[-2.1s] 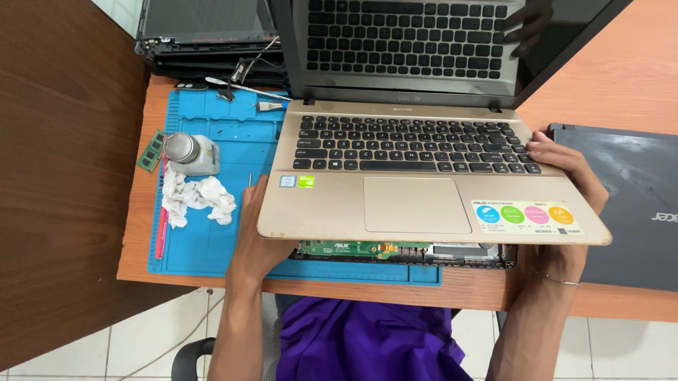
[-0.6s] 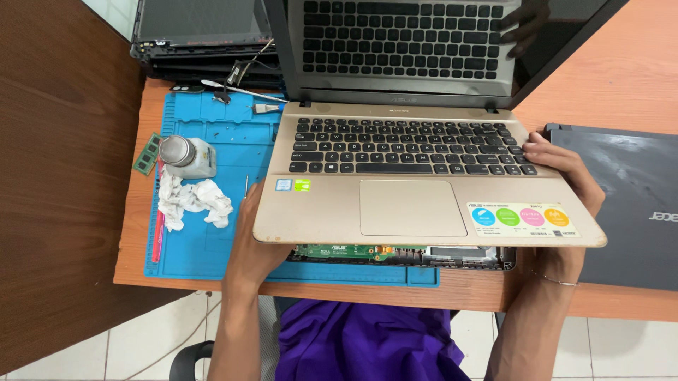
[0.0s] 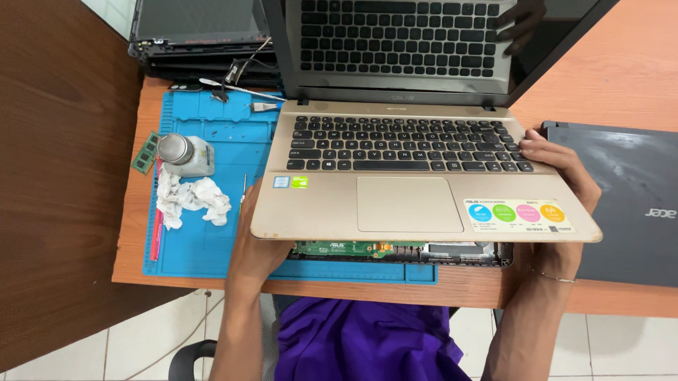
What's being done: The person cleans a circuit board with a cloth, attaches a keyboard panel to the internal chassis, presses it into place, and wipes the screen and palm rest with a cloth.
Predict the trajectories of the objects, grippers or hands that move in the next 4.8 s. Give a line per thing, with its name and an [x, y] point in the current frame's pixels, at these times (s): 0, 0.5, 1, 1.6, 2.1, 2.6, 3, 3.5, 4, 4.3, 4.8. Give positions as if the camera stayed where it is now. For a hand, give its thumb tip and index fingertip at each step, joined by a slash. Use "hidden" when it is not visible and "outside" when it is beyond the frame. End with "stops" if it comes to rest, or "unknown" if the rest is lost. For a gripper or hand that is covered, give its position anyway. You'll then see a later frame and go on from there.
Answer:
left hand: [300, 215]/[294, 182] [295, 216]/[294, 197] [302, 213]/[294, 185] [295, 220]/[291, 190] [292, 218]/[287, 187] [297, 218]/[293, 191] [298, 219]/[293, 190] [297, 219]/[294, 189] [297, 218]/[292, 186] [295, 217]/[291, 182] [292, 225]/[280, 170]

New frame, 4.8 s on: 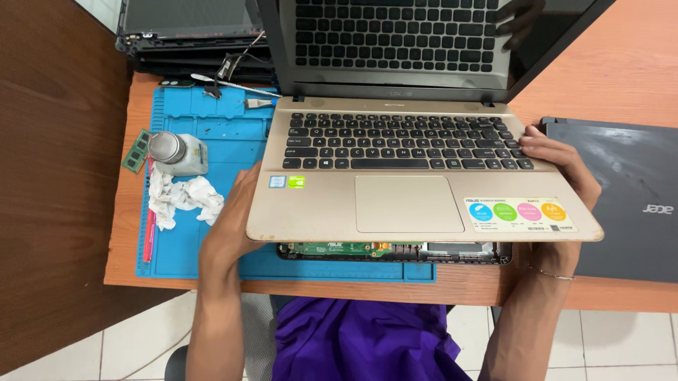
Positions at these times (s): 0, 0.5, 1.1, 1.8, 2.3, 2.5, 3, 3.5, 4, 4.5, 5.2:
gold keyboard panel: [406, 168] [405, 167] [405, 168] [405, 171] [407, 167] [407, 169] [406, 173] [403, 176] [399, 178] [394, 184] [398, 187]
left hand: [288, 221]/[276, 165] [284, 223]/[268, 176] [285, 222]/[278, 174] [292, 220]/[289, 176] [285, 222]/[288, 201] [290, 221]/[300, 203] [295, 218]/[297, 201] [258, 215]/[252, 196] [267, 208]/[261, 186] [269, 218]/[262, 196] [273, 223]/[267, 204]
right hand: [520, 171]/[528, 153] [521, 170]/[528, 152] [517, 174]/[530, 148] [519, 171]/[527, 155] [523, 174]/[528, 155] [521, 170]/[527, 154] [519, 178]/[527, 156] [513, 187]/[525, 159] [501, 200]/[512, 162] [516, 206]/[521, 170] [520, 205]/[528, 180]

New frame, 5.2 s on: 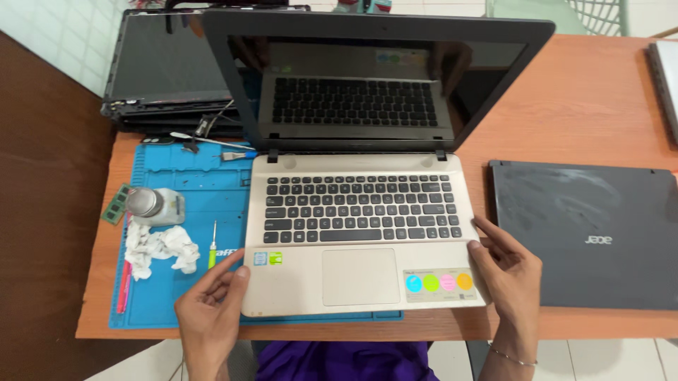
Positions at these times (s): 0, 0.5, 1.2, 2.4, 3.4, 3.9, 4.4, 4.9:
left hand: [245, 271]/[239, 251] [241, 266]/[235, 245] [266, 273]/[249, 248] [258, 194]/[241, 186] [264, 161]/[247, 184] stops
right hand: [471, 243]/[478, 219] [482, 245]/[486, 220] [460, 249]/[470, 221] [459, 186]/[468, 173] [449, 152]/[459, 174] [450, 154]/[459, 183] stops

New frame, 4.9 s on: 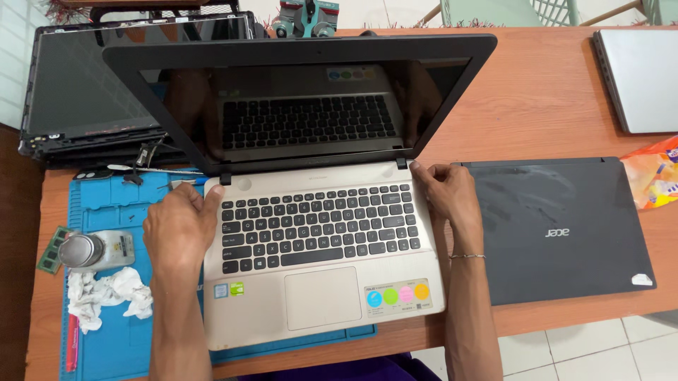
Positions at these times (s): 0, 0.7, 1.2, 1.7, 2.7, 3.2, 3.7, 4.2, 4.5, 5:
left hand: [219, 191]/[200, 216] [219, 184]/[209, 208] [215, 176]/[211, 205] [238, 181]/[206, 217] [218, 202]/[202, 224] [211, 194]/[205, 219] [213, 195]/[206, 220] [208, 204]/[205, 226] [206, 205]/[204, 227] [211, 195]/[208, 219]
right hand: [414, 163]/[423, 189] [398, 165]/[416, 178] [397, 167]/[409, 174] [399, 166]/[408, 178] [415, 178]/[424, 196] stops

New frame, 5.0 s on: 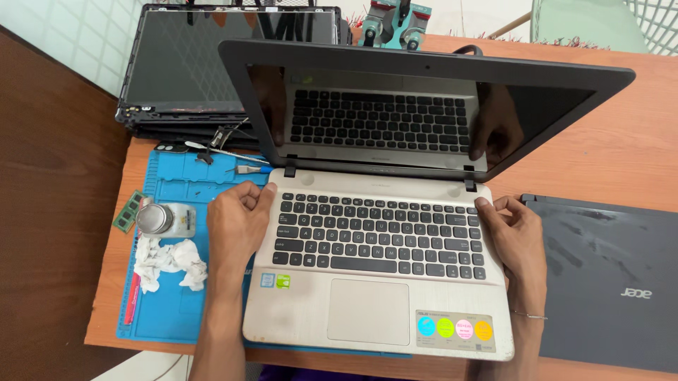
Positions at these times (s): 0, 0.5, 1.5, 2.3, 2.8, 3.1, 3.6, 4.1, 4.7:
open laptop chassis with black screen: [380, 175] [380, 175] [380, 175] [380, 175] [380, 175] [380, 175] [380, 175] [377, 174] [376, 191]
left hand: [272, 185]/[265, 207] [269, 183]/[262, 206] [274, 185]/[266, 203] [277, 182]/[269, 191] [274, 234]/[267, 241] [273, 242]/[270, 255] [270, 304]/[264, 309] [275, 305]/[274, 302] [341, 377]/[342, 344]
right hand: [481, 199]/[484, 217] [492, 202]/[497, 201] [482, 202]/[489, 198] [484, 205]/[492, 214] [486, 202]/[492, 216] [483, 200]/[493, 214] [485, 266]/[490, 263] [475, 287]/[480, 267] [485, 311]/[494, 275]

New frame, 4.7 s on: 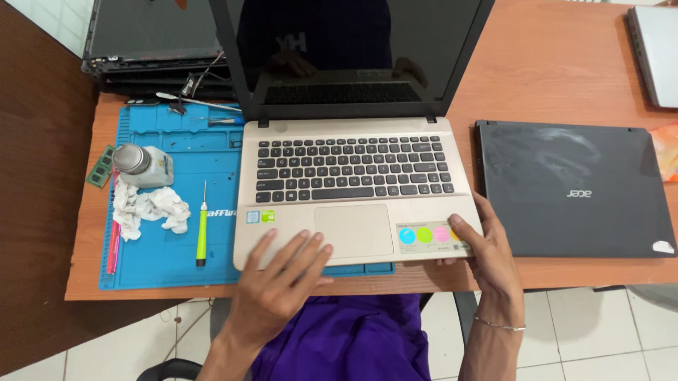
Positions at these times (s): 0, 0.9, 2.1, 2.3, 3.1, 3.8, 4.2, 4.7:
left hand: [330, 279]/[328, 247] [367, 270]/[385, 254] [411, 265]/[429, 243] [410, 263]/[427, 243] [427, 166]/[423, 131] [403, 163]/[399, 130] [370, 160]/[364, 133] [253, 120]/[250, 136]
right hand: [452, 217]/[459, 193] [467, 221]/[460, 199] [451, 136]/[436, 147] [448, 129]/[431, 139] [436, 135]/[427, 139] [430, 136]/[426, 136] [430, 135]/[428, 138] [434, 135]/[431, 138]

